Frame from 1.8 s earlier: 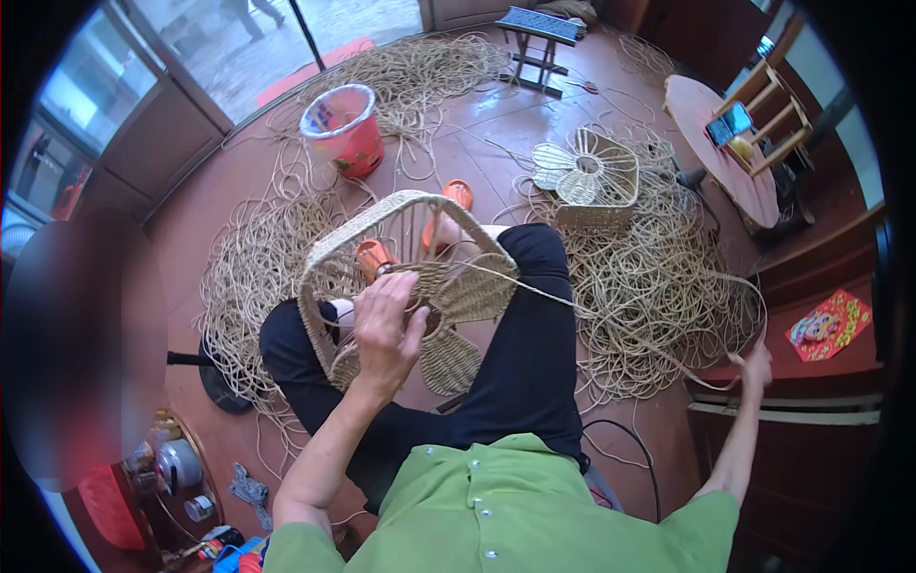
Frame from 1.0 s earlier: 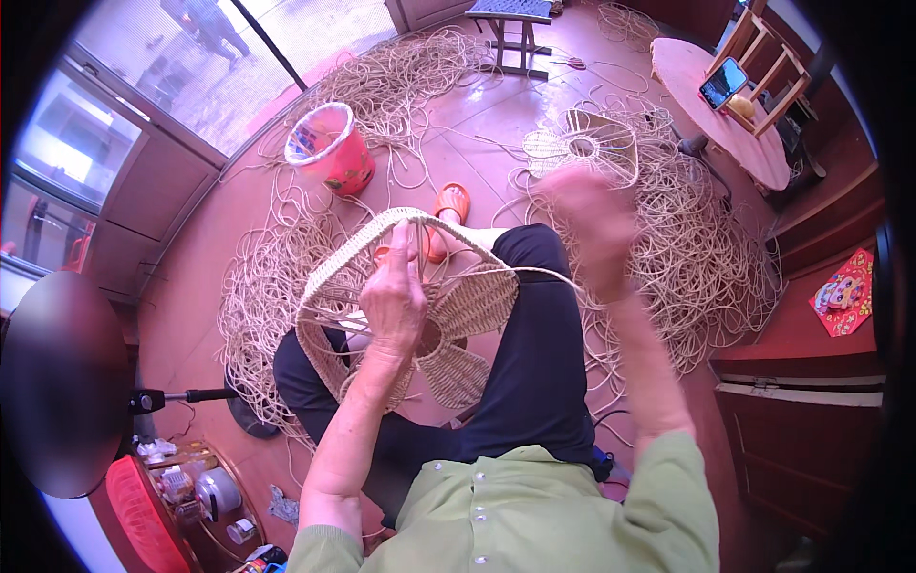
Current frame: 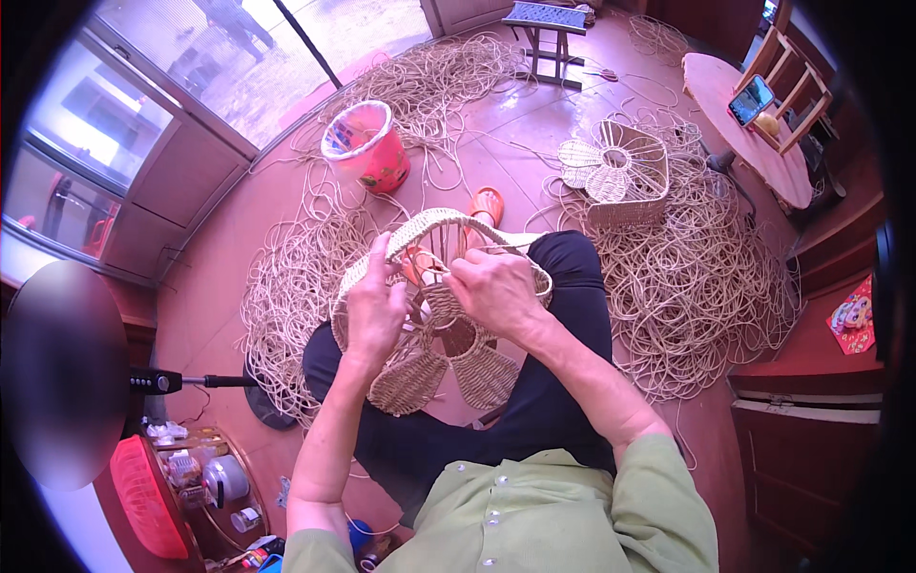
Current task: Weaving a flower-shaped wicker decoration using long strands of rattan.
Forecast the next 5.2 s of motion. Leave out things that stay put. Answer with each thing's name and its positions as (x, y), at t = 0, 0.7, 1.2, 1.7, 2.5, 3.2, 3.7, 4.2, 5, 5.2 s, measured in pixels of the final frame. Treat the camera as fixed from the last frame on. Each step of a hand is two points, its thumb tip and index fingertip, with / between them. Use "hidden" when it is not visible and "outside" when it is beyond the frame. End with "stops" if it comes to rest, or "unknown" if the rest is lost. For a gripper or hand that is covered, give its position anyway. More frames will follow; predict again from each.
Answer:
long rattan weaving strand: (447, 269) (405, 293) (311, 372) (372, 317) (478, 326) (444, 300) (291, 392) (366, 295) (529, 251) (460, 255)
left hand: (400, 281)/(385, 229) (372, 318)/(354, 269) (149, 422)/(132, 424) (325, 338)/(322, 342) (421, 279)/(416, 277) (424, 285)/(397, 247) (138, 480)/(154, 473) (224, 419)/(213, 398) (435, 265)/(433, 259) (444, 270)/(442, 267)
right hand: (450, 278)/(461, 278) (477, 248)/(481, 238) (499, 285)/(491, 267) (482, 293)/(468, 277) (452, 272)/(444, 262) (437, 291)/(435, 259) (454, 317)/(445, 297) (485, 234)/(476, 252) (490, 207)/(473, 215) (462, 259)/(469, 251)

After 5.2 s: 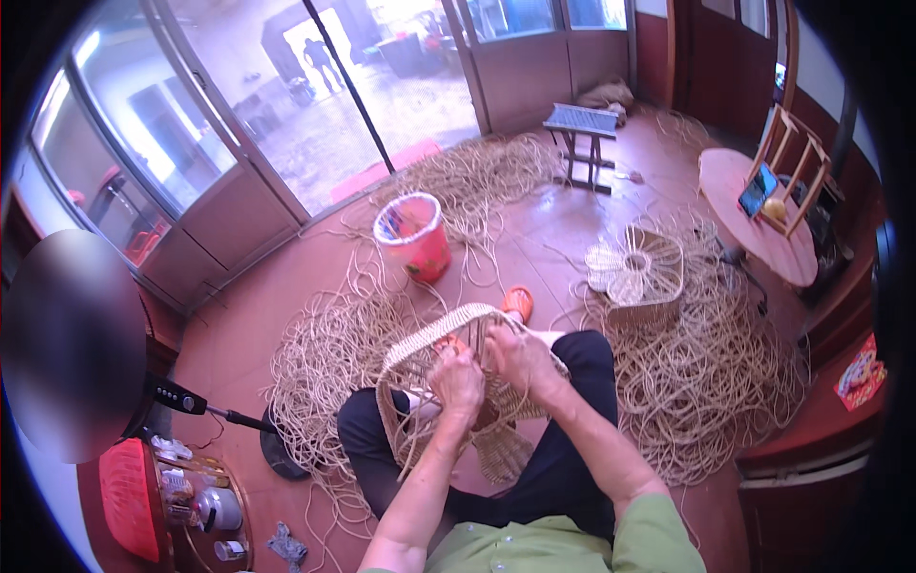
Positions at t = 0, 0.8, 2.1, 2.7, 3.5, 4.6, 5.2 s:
long rattan weaving strand: (490, 344) (620, 374) (514, 347) (651, 406) (490, 309) (645, 397) (546, 332)
left hand: (473, 356)/(472, 353) (396, 414)/(396, 387) (504, 363)/(496, 358) (513, 363)/(508, 356) (501, 358)/(494, 354) (507, 365)/(499, 359) (491, 337)/(492, 321)
right hand: (491, 347)/(497, 341) (749, 371)/(748, 379) (509, 349)/(516, 349) (793, 408)/(793, 412) (494, 309)/(504, 303) (791, 397)/(782, 397) (512, 382)/(515, 352)

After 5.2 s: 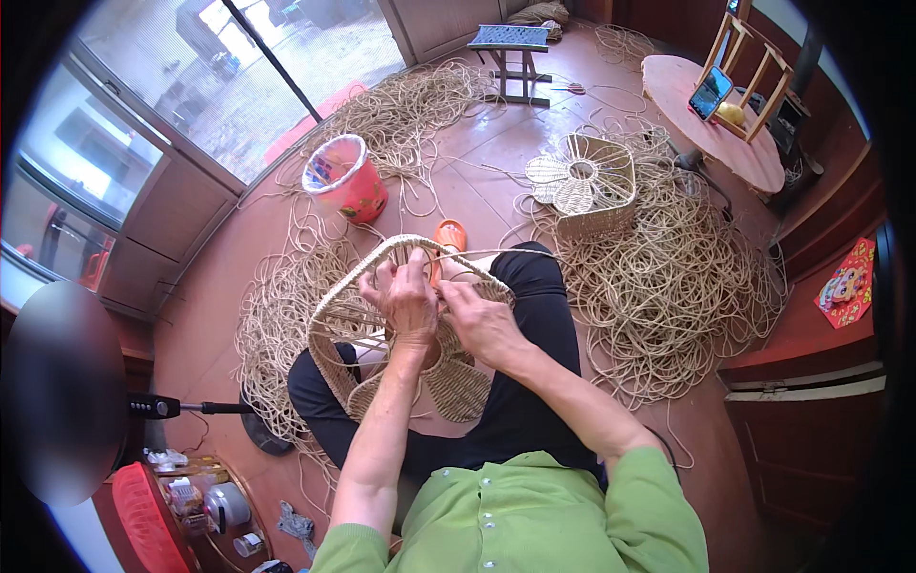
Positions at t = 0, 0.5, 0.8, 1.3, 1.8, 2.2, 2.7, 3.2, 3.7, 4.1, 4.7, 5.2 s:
long rattan weaving strand: (479, 255) (467, 262) (363, 283) (398, 273) (405, 255) (400, 290) (435, 293) (245, 383) (418, 290) (402, 228) (399, 229) (265, 374)
left hand: (422, 270)/(419, 253) (404, 299)/(376, 276) (269, 293)/(234, 262) (386, 278)/(353, 237) (375, 292)/(341, 248) (354, 322)/(342, 285) (346, 367)/(364, 329) (115, 437)/(117, 426) (311, 353)/(305, 326) (376, 295)/(373, 295) (370, 307)/(360, 261) (159, 424)/(156, 408)
right hand: (452, 315)/(449, 282) (438, 318)/(427, 292) (402, 293)/(405, 288) (399, 301)/(400, 297) (409, 320)/(397, 305) (412, 323)/(400, 307) (414, 339)/(409, 331) (350, 364)/(338, 337) (456, 251)/(450, 273) (408, 282)/(404, 259) (388, 306)/(386, 285) (374, 345)/(372, 324)

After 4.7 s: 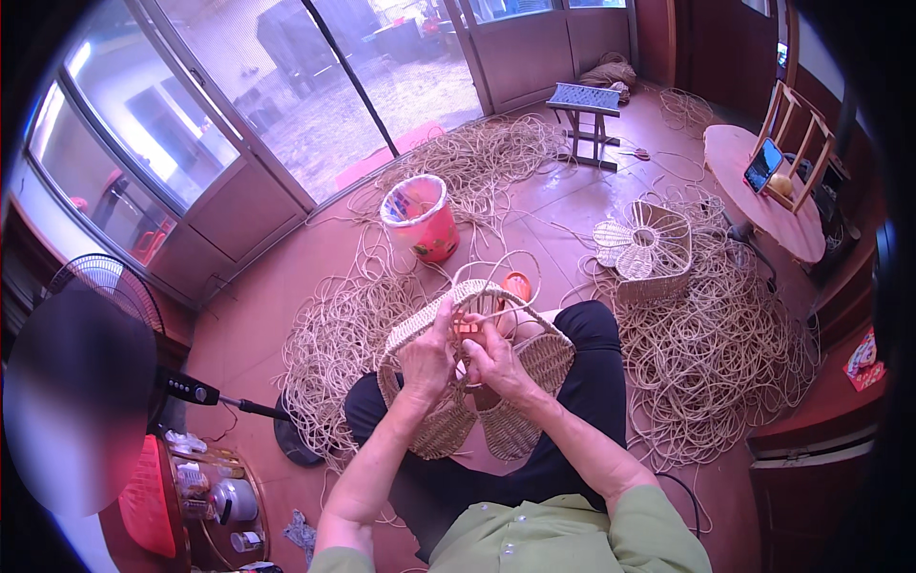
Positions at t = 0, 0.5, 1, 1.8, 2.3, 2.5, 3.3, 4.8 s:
long rattan weaving strand: (487, 272) (335, 382) (419, 348) (475, 301) (508, 364) (594, 335) (550, 278) (546, 302)
left hand: (447, 339)/(447, 295) (206, 404)/(206, 388) (216, 409)/(203, 387) (474, 335)/(472, 331) (437, 352)/(431, 323) (415, 357)/(400, 325) (502, 328)/(497, 329) (507, 328)/(501, 327)
right hand: (467, 341)/(467, 322) (449, 375)/(451, 355) (512, 296)/(506, 312) (489, 319)/(493, 322) (522, 329)/(517, 334) (698, 323)/(692, 322) (516, 302)/(523, 295) (531, 333)/(527, 321)

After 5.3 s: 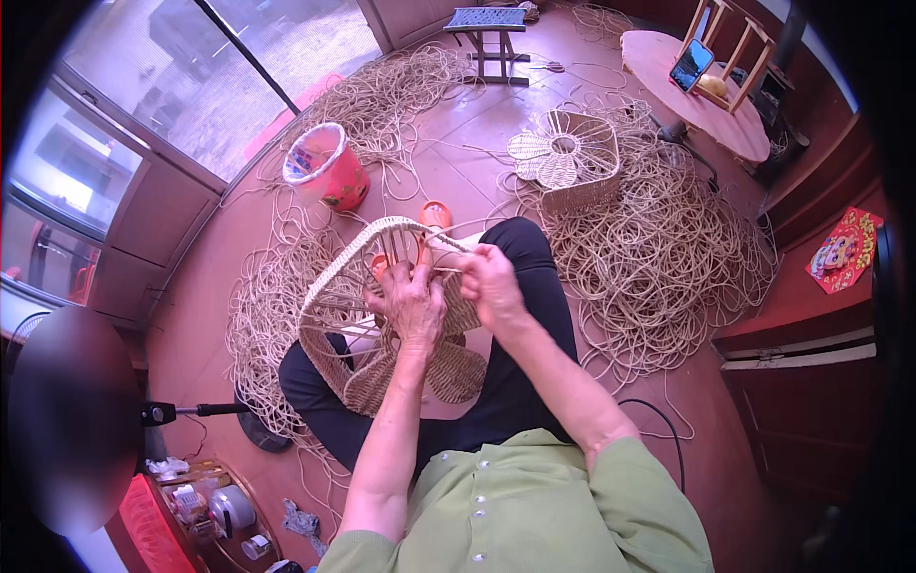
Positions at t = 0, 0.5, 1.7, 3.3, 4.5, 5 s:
long rattan weaving strand: (455, 255) (535, 259) (473, 258) (216, 398) (444, 286) (454, 294)
left hand: (436, 277)/(424, 263) (430, 278)/(415, 252) (355, 282)/(335, 235) unknown
right hand: (468, 254)/(478, 250) (646, 223)/(645, 219) (382, 266)/(395, 265) (353, 303)/(351, 294) (364, 274)/(369, 281) (372, 273)/(372, 274)

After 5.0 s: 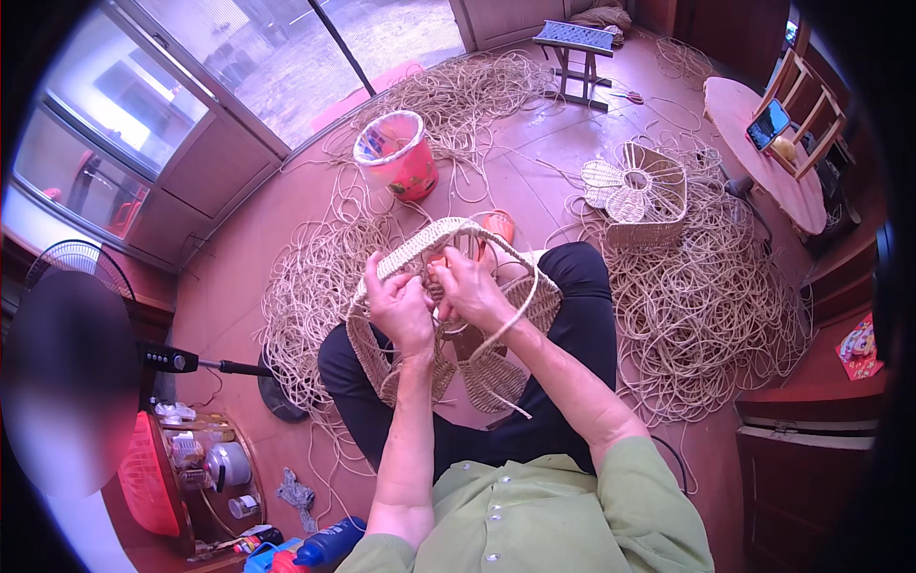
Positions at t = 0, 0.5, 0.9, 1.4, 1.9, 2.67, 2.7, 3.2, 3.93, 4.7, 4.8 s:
long rattan weaving strand: (515, 308) (297, 343) (543, 271) (483, 202) (461, 240) (554, 204) (547, 227) (451, 214) (544, 253) (502, 250) (507, 251)
left hand: (417, 277)/(380, 253) (175, 405)/(171, 338) (414, 293)/(409, 274) (442, 263)/(437, 265) (456, 283)/(457, 268) (479, 258)/(470, 259) (481, 258)/(473, 258) (491, 281)/(483, 271) (484, 261)/(476, 257) (497, 286)/(488, 273) (502, 281)/(490, 270)
right hand: (439, 271)/(438, 272) (409, 314)/(407, 297) (636, 253)/(643, 269) (534, 215)/(535, 213) (461, 264)/(460, 270) (568, 245)/(566, 227) (540, 257)/(536, 241) (495, 266)/(492, 256) (579, 220)/(585, 192) (508, 270)/(507, 264) (517, 266)/(519, 264)

